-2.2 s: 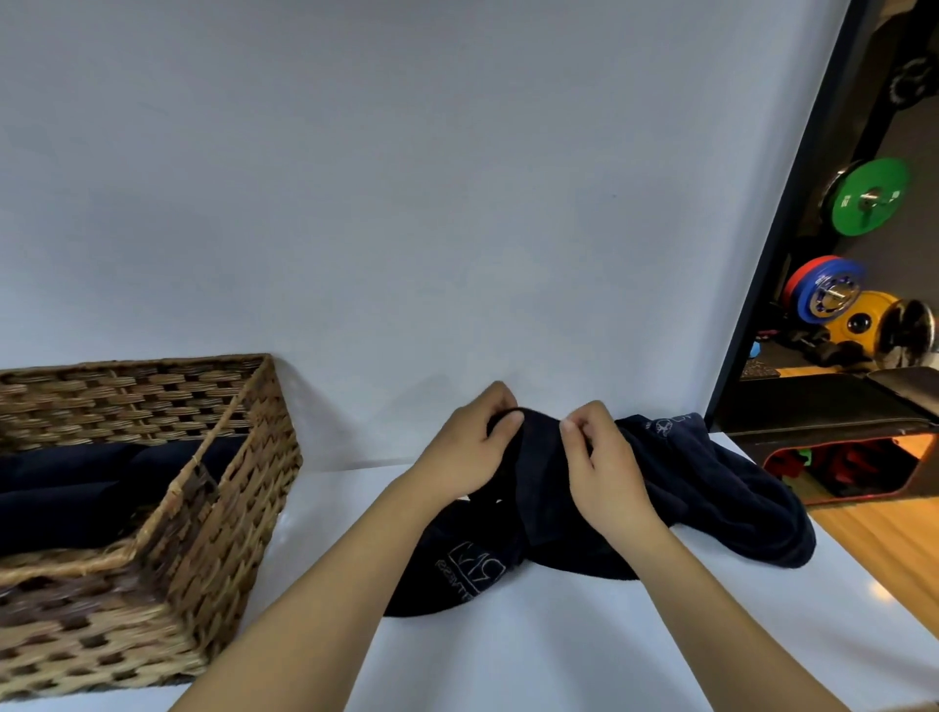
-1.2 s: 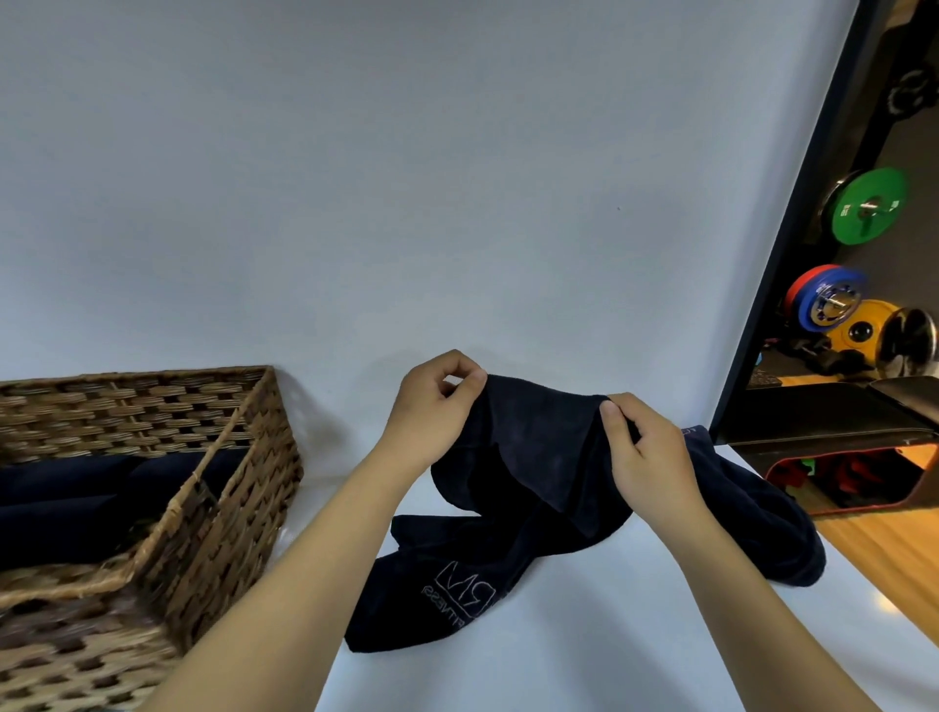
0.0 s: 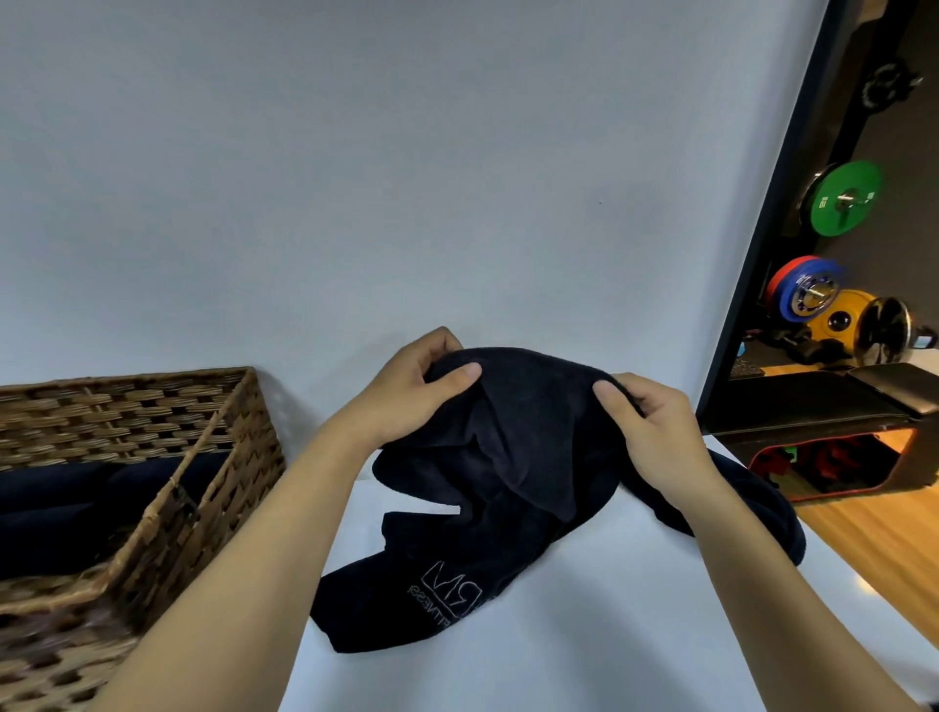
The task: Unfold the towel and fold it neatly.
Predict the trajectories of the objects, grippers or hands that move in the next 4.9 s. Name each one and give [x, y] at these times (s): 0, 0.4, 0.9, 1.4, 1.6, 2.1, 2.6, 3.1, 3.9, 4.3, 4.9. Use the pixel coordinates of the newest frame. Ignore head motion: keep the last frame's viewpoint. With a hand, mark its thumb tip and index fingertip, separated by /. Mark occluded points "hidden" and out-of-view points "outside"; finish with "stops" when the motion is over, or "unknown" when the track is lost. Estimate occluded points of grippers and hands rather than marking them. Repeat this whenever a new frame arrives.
navy towel with white logo: [491, 492] [485, 459] [507, 525] [515, 570] [493, 576] [508, 575] [467, 585] outside hidden hidden hidden
left hand: [476, 366]/[462, 376] [478, 309]/[469, 322] [479, 394]/[469, 402] [495, 542]/[474, 550] [479, 483]/[475, 504] [455, 497]/[457, 518] [369, 510]/[384, 527] outside unknown
right hand: [597, 388]/[584, 400] [632, 303]/[597, 320] [627, 373]/[621, 378] [575, 512]/[602, 534] [627, 435]/[608, 441] [601, 510]/[626, 526] [551, 560]/[569, 562] outside outside outside outside

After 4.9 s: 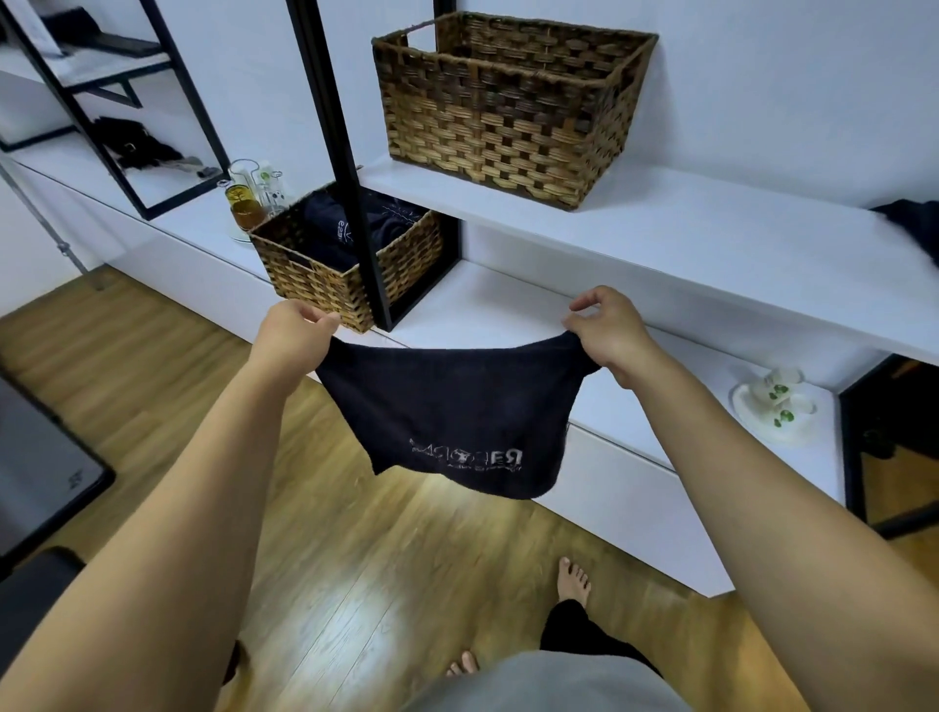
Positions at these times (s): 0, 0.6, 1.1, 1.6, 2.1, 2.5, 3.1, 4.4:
navy towel with white logo: [458, 411] [484, 379] [512, 377] [520, 372] [524, 342] [519, 344] [558, 288] [724, 270]
left hand: [335, 308]/[331, 324] [362, 308]/[374, 317] [404, 308]/[413, 313] [397, 300]/[407, 286] [399, 283]/[401, 272] [395, 264]/[398, 245] [422, 191]/[423, 187] [701, 167]/[684, 156]
right hand: [570, 313]/[572, 308] [602, 318]/[598, 299] [636, 298]/[618, 283] [645, 298]/[628, 277] [658, 283]/[631, 266] [637, 273]/[639, 278] [727, 214]/[720, 214] [854, 195]/[859, 193]

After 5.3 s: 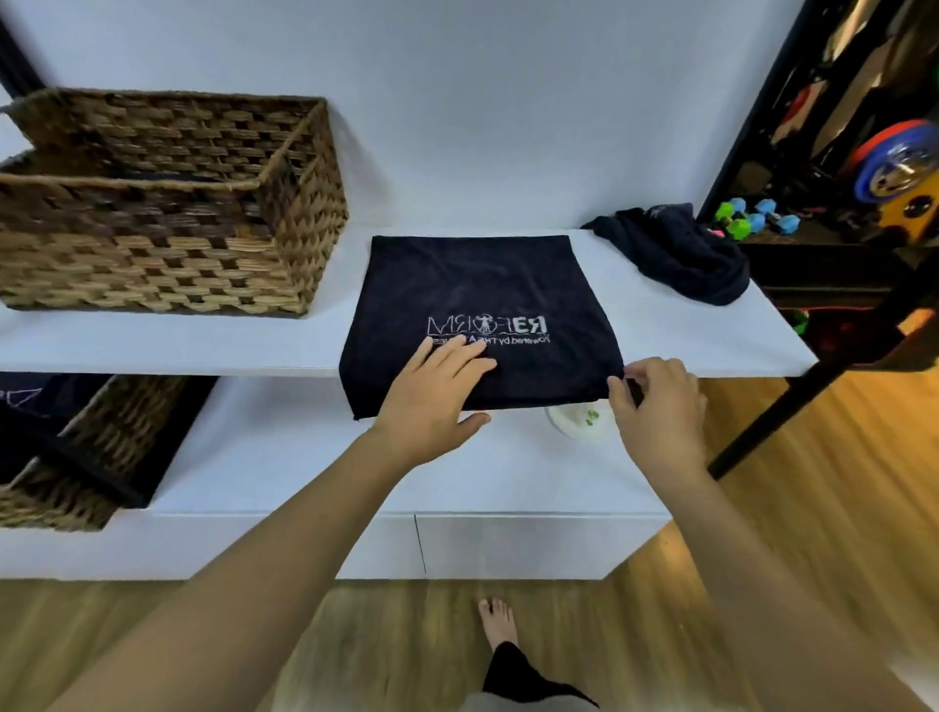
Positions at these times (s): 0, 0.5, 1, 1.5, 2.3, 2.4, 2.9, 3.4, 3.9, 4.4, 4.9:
navy towel with white logo: [477, 319] [483, 323] [482, 313] [482, 308] [475, 304] [472, 305] [472, 305] [475, 302] [478, 301] [464, 309] [371, 275]
left hand: [488, 412]/[489, 358] [577, 425]/[591, 360] [563, 320]/[568, 334] [582, 298]/[599, 336] [543, 297]/[559, 299] [537, 297]/[557, 303] [502, 293]/[509, 291] [478, 287]/[493, 293] [480, 282]/[493, 284] [437, 276]/[441, 263] [249, 165]/[266, 146]
right hand: [614, 381]/[627, 379] [609, 372]/[593, 379] [585, 338]/[590, 327] [569, 336]/[581, 302] [563, 311]/[559, 304] [557, 311]/[551, 302] [512, 303]/[520, 279] [487, 300]/[501, 290] [499, 285]/[511, 279] [479, 306]/[505, 310] [534, 299]/[542, 292]

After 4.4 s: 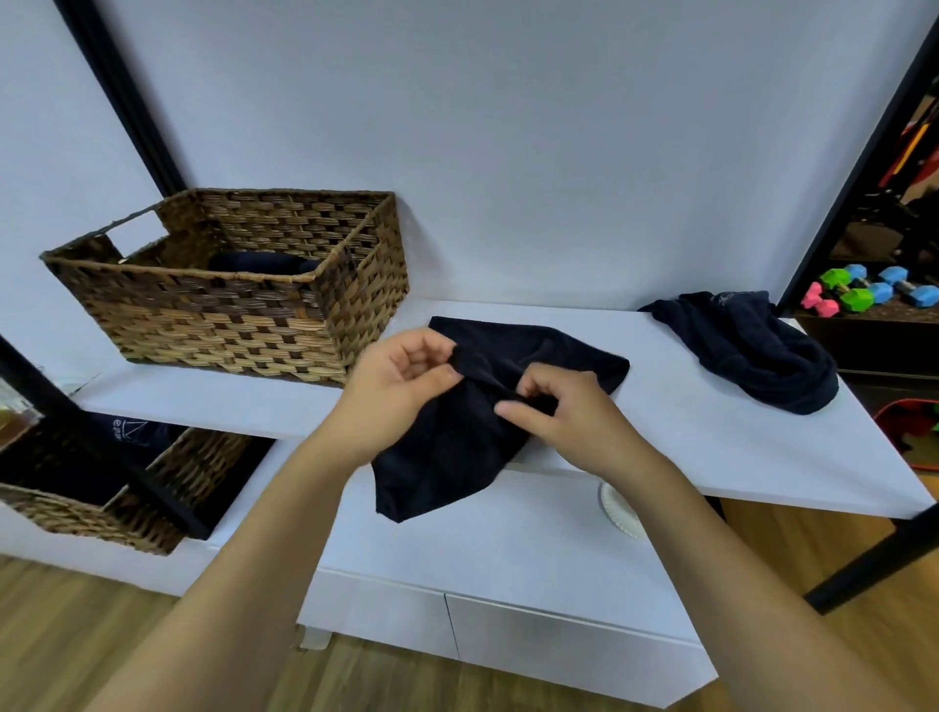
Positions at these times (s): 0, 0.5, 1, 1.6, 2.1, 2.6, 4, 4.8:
navy towel with white logo: [481, 408] [398, 366] [383, 317] [468, 284] [552, 345] [556, 412] [425, 427] [416, 381]
left hand: [455, 375]/[459, 364] [292, 275]/[306, 261] [188, 165]/[191, 166] [223, 70]/[220, 67] [406, 173]/[410, 190] [503, 280]/[498, 289] [389, 288]/[390, 280] [320, 171]/[320, 172]
right hand: [500, 404]/[526, 411] [570, 392]/[579, 385] [593, 226]/[618, 251] [782, 94]/[768, 105] [739, 180]/[739, 200] [622, 278]/[634, 291] [518, 322]/[541, 328] [548, 198]/[551, 216]

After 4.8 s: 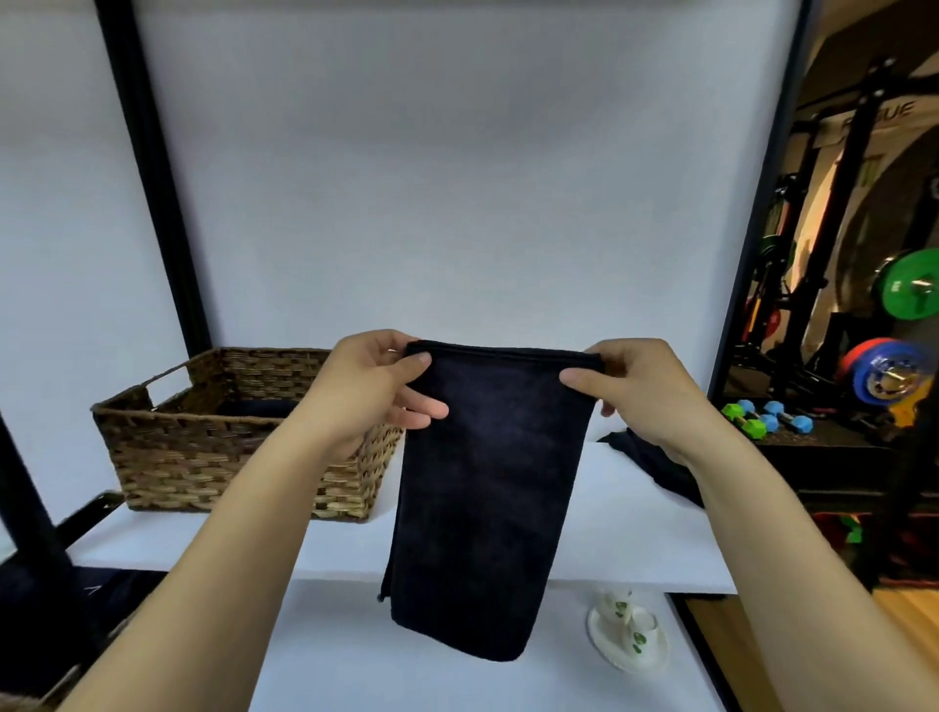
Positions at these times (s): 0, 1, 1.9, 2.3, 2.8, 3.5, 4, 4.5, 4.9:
navy towel with white logo: [487, 492] [512, 481] [511, 507] [510, 500] [509, 498] [509, 498] [509, 504] stops
left hand: [427, 355]/[425, 355] [457, 539]/[477, 528] [478, 579]/[482, 557] [470, 532]/[458, 553] [528, 571]/[537, 549] [498, 560]/[506, 536] [493, 520]/[487, 546] [512, 559]/[508, 539] [509, 523]/[498, 539]
right hand: [565, 371]/[568, 381] [574, 545]/[557, 530] [562, 585]/[556, 555] [554, 532]/[583, 549] [554, 528]/[582, 531] [551, 557]/[554, 537] [552, 517]/[573, 549] [541, 533]/[554, 534] [542, 532]/[556, 546]

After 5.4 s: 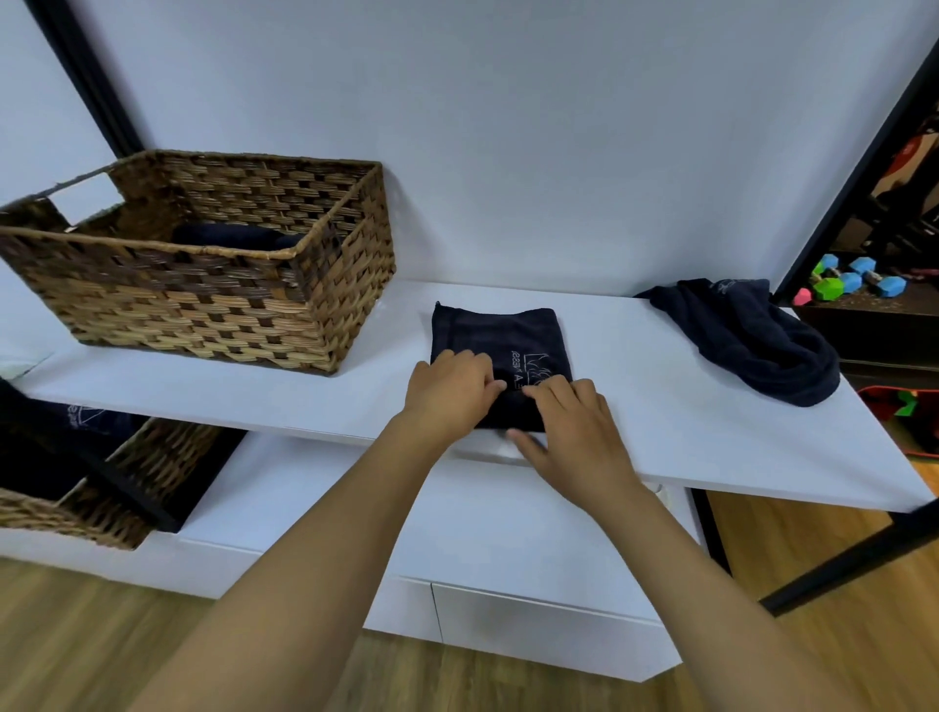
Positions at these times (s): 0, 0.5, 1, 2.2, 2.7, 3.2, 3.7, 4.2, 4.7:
navy towel with white logo: [502, 373] [502, 376] [499, 369] [519, 376] [519, 382] [523, 380] [519, 373] stops
left hand: [499, 373]/[484, 381] [507, 417]/[484, 402] [503, 371]/[484, 397] [510, 376]/[489, 391] [510, 349]/[488, 381] [505, 352]/[489, 385] [515, 321]/[502, 341] [531, 385]/[500, 355] [532, 386]/[505, 386]
right hand: [518, 425]/[531, 397] [518, 405]/[536, 408] [530, 366]/[542, 390] [542, 350]/[571, 382] [543, 386]/[565, 398] [549, 342]/[565, 373] [543, 333]/[562, 368] [552, 327]/[568, 354] [530, 364]/[545, 351]

